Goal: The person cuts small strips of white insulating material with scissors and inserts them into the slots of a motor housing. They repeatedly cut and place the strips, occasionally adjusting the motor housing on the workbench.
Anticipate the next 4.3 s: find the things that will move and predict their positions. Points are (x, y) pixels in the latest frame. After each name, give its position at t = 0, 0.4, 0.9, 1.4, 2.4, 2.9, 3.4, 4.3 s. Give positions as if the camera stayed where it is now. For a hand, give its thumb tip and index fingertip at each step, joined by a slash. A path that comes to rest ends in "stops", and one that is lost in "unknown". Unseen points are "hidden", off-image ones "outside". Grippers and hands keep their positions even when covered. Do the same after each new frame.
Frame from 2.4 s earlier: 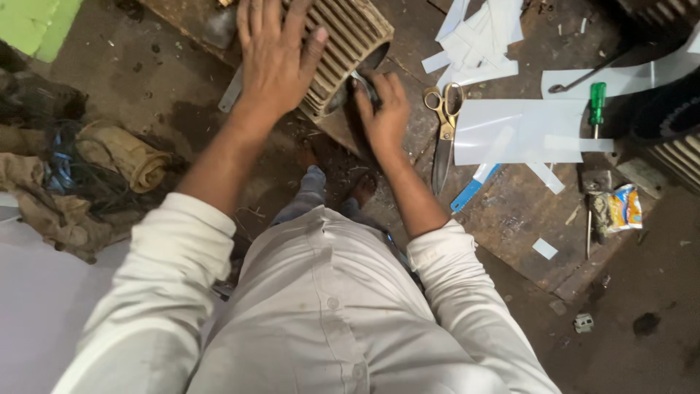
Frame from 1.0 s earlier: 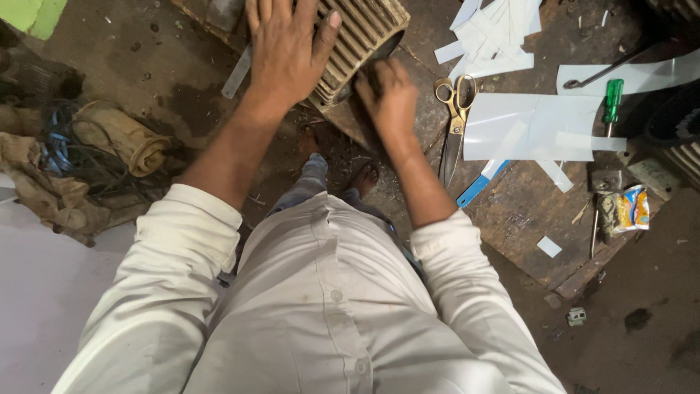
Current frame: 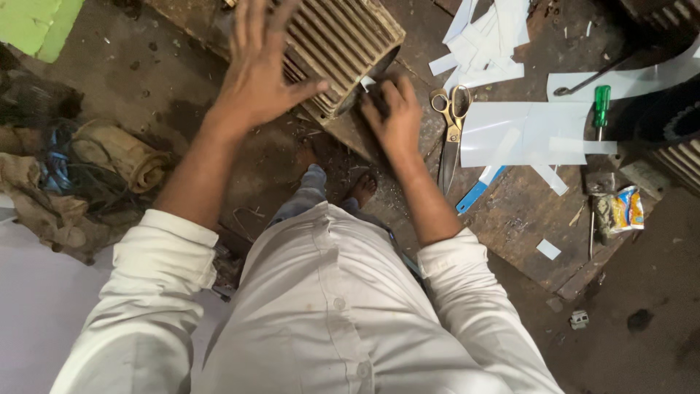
ribbed metal motor housing: (334, 46) (328, 54) (364, 69) (390, 93) (359, 86) (326, 39) (310, 31) (310, 31)
white insulation strip: hidden hidden hidden hidden hidden (419, 87) (380, 123) (425, 153)
left hand: (323, 85)/outside (310, 90)/outside (293, 87)/(256, 27) (295, 67)/(305, 38) (277, 29)/(292, 20) outside (361, 144)/(362, 131) (413, 145)/(418, 137)
right hand: (362, 95)/(370, 84) (374, 89)/(377, 82) (414, 106)/(415, 96) (417, 117)/(419, 108) (406, 106)/(428, 95) (390, 124)/(401, 111) (398, 162)/(397, 147) (429, 162)/(440, 159)

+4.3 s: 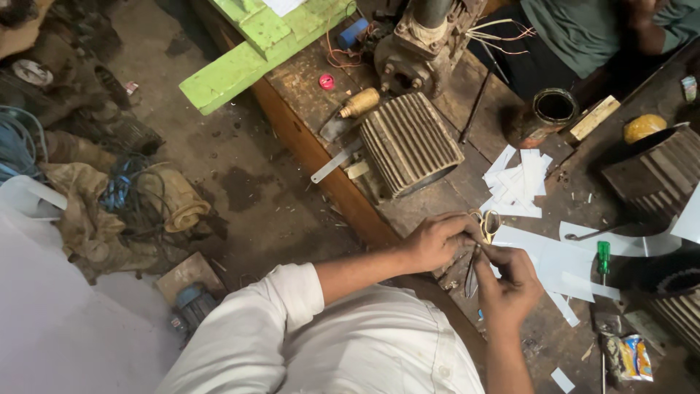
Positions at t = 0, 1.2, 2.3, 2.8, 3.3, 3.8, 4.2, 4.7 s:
brass-handled scissors: (480, 243) (480, 243) (480, 243) (480, 243) (480, 245) (458, 264) (460, 263) (461, 258)
white insulation strip: (477, 245) (436, 237) (440, 243) (444, 255) (463, 240) (434, 220) stops
left hand: (468, 237)/(474, 232) (428, 237)/(436, 216) (437, 240)/(441, 236) (446, 247)/(443, 240) (462, 232)/(471, 230) (432, 252)/(449, 239) (427, 256)/(446, 242) (433, 254)/(442, 250)
right hand: (479, 253)/(488, 253) (453, 257)/(459, 249) (442, 252)/(449, 250) (451, 262)/(455, 261) (465, 245)/(476, 244) (455, 249)/(469, 243) (457, 245)/(466, 237) (460, 243)/(467, 234)

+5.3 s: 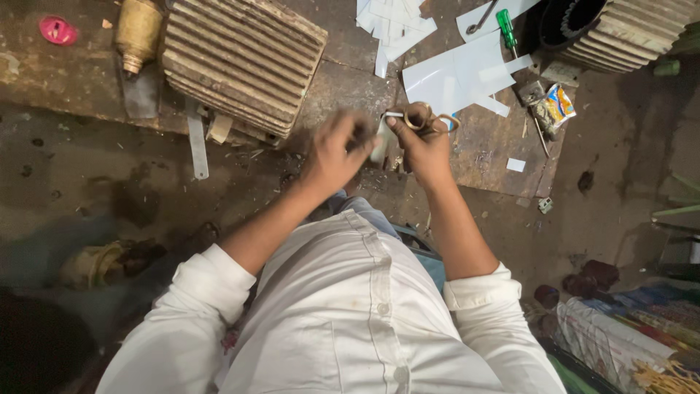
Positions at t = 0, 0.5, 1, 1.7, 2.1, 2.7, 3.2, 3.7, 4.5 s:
ribbed metal motor housing: (243, 63) (243, 63) (243, 63) (243, 63) (243, 63) (243, 63) (255, 65) (262, 68) (263, 63)
brass-handled scissors: (416, 129) (407, 130) (399, 140) (385, 126) (393, 98) (393, 108) stops
white insulation strip: (384, 131) (338, 82) (336, 115) (337, 115) (335, 109) (331, 99) (314, 97) (298, 95) hidden
left hand: (384, 140)/(374, 129) (375, 109)/(374, 99) (354, 150)/(364, 125) (359, 147)/(363, 134) (365, 107)/(372, 95) (278, 58)/(261, 32) (263, 40)/(230, 1) (263, 45)/(227, 6) (266, 41)/(234, 3)
right hand: (388, 120)/(392, 116) (389, 114)/(392, 104) (381, 121)/(382, 107) (375, 115)/(378, 94) (388, 103)/(401, 77) (328, 104)/(331, 88) (294, 98)/(296, 87) (306, 112)/(309, 98) (297, 107)/(305, 95)

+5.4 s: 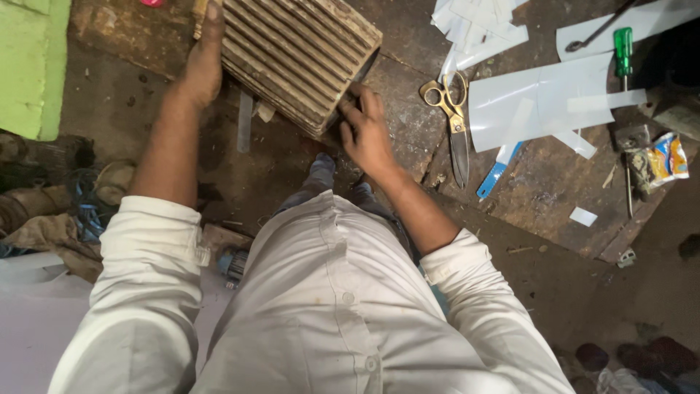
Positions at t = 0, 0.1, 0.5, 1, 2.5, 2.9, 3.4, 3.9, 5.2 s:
white insulation strip: (448, 63) (448, 63) (454, 56) (389, 108) (393, 181) (397, 169) (391, 159) (394, 166) (398, 191)
left hand: (208, 17)/(216, 10) (206, 19)/(216, 8) (203, 26)/(205, 3) (339, 177)/(328, 171) (396, 161)/(404, 156) (396, 168)/(394, 150) (386, 165)/(393, 139) (392, 167)/(399, 146) (407, 170)/(412, 167)
right hand: (345, 127)/(337, 98) (351, 129)/(344, 96) (437, 82)/(456, 66) (378, 158)/(394, 128) (409, 181)/(417, 172) (415, 165)/(422, 161) (414, 158)/(419, 153) (415, 169)/(419, 161) (417, 186)/(421, 179)

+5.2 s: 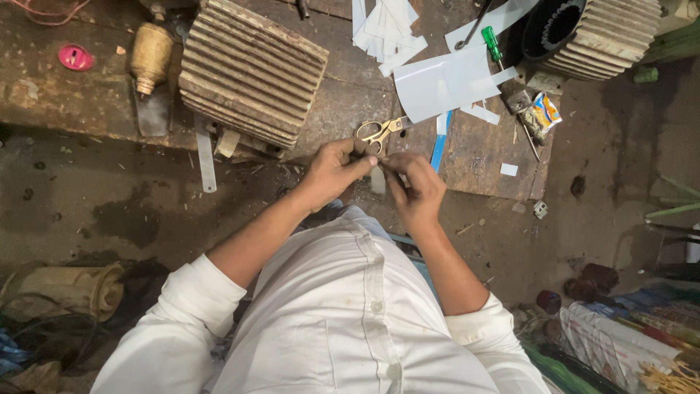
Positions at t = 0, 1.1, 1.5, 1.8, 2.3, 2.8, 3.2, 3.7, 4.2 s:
brass-handled scissors: (389, 127) (388, 134) (379, 131) (393, 137) (405, 135) (416, 135) (383, 138) (385, 134) (391, 116)
white insulation strip: (377, 175) (334, 116) (336, 116) (335, 117) (378, 136) (376, 141) (337, 114) (338, 115) (333, 112)
left hand: (375, 161)/(377, 158) (355, 143)/(359, 123) (351, 150)/(358, 124) (354, 149)/(357, 135) (382, 171)/(387, 165) (388, 118)/(375, 103) (360, 145)/(363, 133) (356, 151)/(362, 129) (360, 140)/(369, 130)
right hand: (389, 169)/(392, 161) (373, 131)/(381, 115) (369, 121)/(376, 113) (378, 119)/(376, 112) (379, 122)/(381, 123) (390, 127)/(392, 121) (371, 126)/(381, 118) (369, 127)/(377, 119) (379, 103)/(391, 82)

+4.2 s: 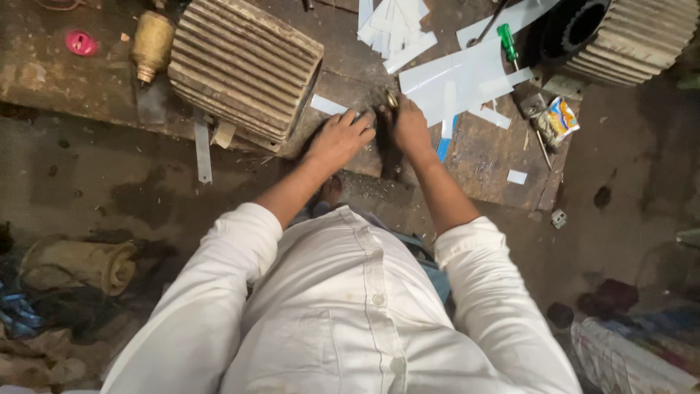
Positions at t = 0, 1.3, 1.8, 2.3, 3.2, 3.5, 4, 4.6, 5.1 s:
white insulation strip: (334, 107) hidden (290, 105) (301, 112) hidden hidden hidden hidden hidden
white insulation strip: hidden hidden hidden hidden hidden hidden (362, 51) (383, 135) (357, 136)
right hand: (382, 100)/(395, 79) (291, 110)/(292, 99) (299, 120)/(303, 107) (296, 120)/(303, 107) (316, 100)/(331, 90) (373, 30)/(385, 6) (400, 44)/(396, 20) (394, 147)/(397, 135) (376, 126)/(379, 120)

